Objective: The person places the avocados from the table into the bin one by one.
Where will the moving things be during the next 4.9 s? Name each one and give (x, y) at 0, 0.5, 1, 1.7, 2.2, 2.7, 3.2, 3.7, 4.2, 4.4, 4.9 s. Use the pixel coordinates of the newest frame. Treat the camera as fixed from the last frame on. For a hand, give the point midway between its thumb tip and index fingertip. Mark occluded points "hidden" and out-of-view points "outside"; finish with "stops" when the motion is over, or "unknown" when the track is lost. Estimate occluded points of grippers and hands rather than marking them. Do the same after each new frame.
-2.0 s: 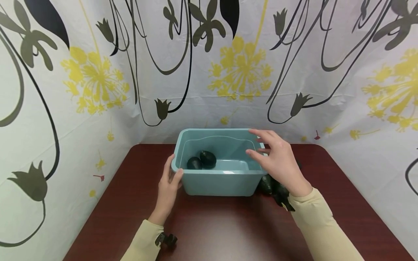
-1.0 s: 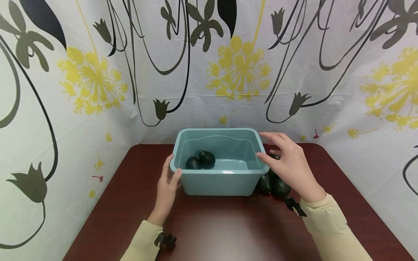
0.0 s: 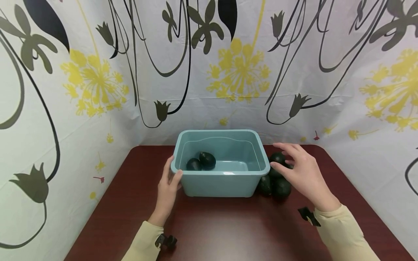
right hand: (276, 155) (281, 162) (283, 170) (283, 185) (283, 189) (288, 192) stops

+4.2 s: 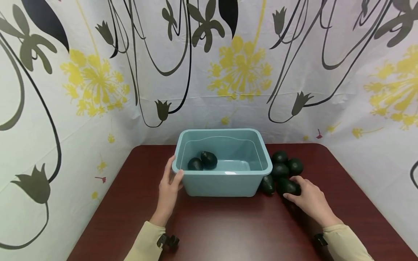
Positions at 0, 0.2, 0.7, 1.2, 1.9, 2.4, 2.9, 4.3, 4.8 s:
dark green avocado: (288, 188) (288, 188) (288, 188) (289, 188) (292, 185) (295, 183) (296, 181) (298, 177) (298, 175)
right hand: (291, 187) (291, 188) (291, 189) (292, 189) (293, 184) (295, 182) (297, 180) (301, 177) (301, 176)

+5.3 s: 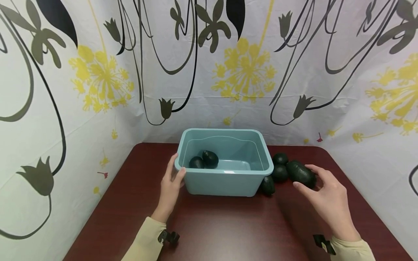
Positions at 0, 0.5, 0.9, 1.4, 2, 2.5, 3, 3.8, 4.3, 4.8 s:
dark green avocado: (300, 173) (301, 170) (300, 167) (296, 164) (288, 159) (283, 154) (279, 149) (270, 135) (263, 126) (254, 118)
right hand: (303, 175) (304, 171) (304, 168) (299, 165) (291, 160) (286, 155) (283, 150) (274, 137) (267, 127) (257, 119)

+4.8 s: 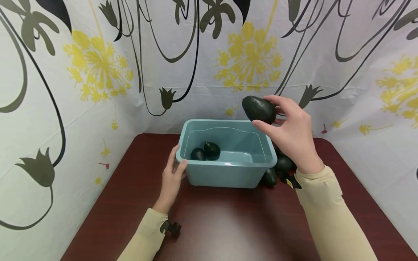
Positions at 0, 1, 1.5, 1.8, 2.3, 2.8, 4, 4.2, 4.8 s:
dark green avocado: (259, 109) (234, 102) (225, 112) (225, 113) (224, 113) (239, 163) stops
right hand: (263, 111) (236, 103) (227, 113) (226, 115) (226, 115) (227, 114) (259, 111) (265, 113) (280, 127)

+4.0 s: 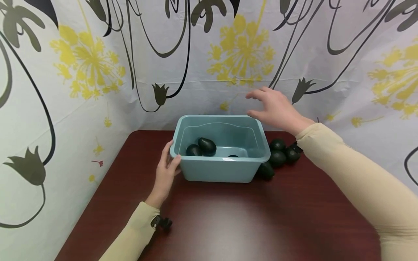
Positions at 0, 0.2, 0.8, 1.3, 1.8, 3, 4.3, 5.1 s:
right hand: (251, 106) (257, 108) (273, 121) (279, 137) (276, 150) (265, 165) (265, 171) (269, 169)

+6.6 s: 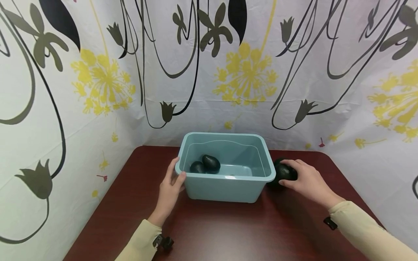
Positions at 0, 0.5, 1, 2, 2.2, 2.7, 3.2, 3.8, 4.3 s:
dark green avocado: (285, 173) (287, 168) (290, 160) (284, 151) (282, 149) (278, 144) (273, 138) (265, 130) (254, 122)
right hand: (284, 172) (286, 167) (289, 158) (284, 150) (282, 148) (278, 143) (274, 137) (265, 129) (254, 121)

